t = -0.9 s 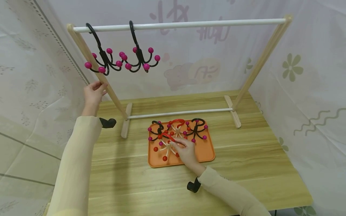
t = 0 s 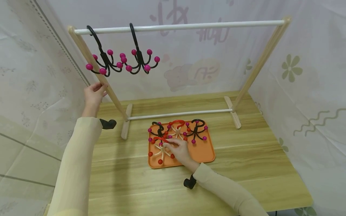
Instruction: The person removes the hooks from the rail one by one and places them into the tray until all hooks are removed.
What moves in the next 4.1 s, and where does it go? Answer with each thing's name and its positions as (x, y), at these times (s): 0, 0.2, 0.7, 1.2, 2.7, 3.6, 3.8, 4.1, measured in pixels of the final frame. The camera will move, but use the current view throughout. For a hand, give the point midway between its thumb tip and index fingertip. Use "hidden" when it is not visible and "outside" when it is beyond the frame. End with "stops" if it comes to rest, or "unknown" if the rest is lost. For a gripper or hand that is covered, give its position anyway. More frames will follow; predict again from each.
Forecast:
right hand: (160, 144) (161, 144) (160, 145) (162, 145) (142, 41) (124, 35) stops

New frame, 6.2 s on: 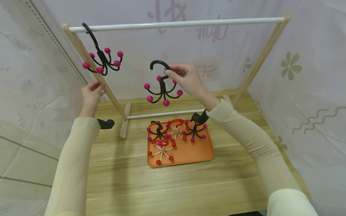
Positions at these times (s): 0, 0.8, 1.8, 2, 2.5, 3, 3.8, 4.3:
black hook with pink balls: (163, 86) (180, 130) (182, 146) stops
right hand: (161, 71) (182, 122) (182, 142) (181, 142) (182, 143) (183, 143) (192, 89) (165, 68)

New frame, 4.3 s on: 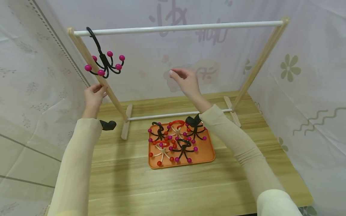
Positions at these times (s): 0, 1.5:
right hand: (165, 71) (93, 41)

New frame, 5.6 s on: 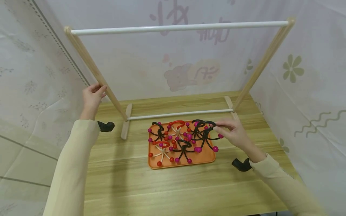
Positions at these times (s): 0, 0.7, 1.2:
black hook with pink balls: (205, 135) (204, 144) (202, 146)
right hand: (210, 128) (207, 139) (203, 142)

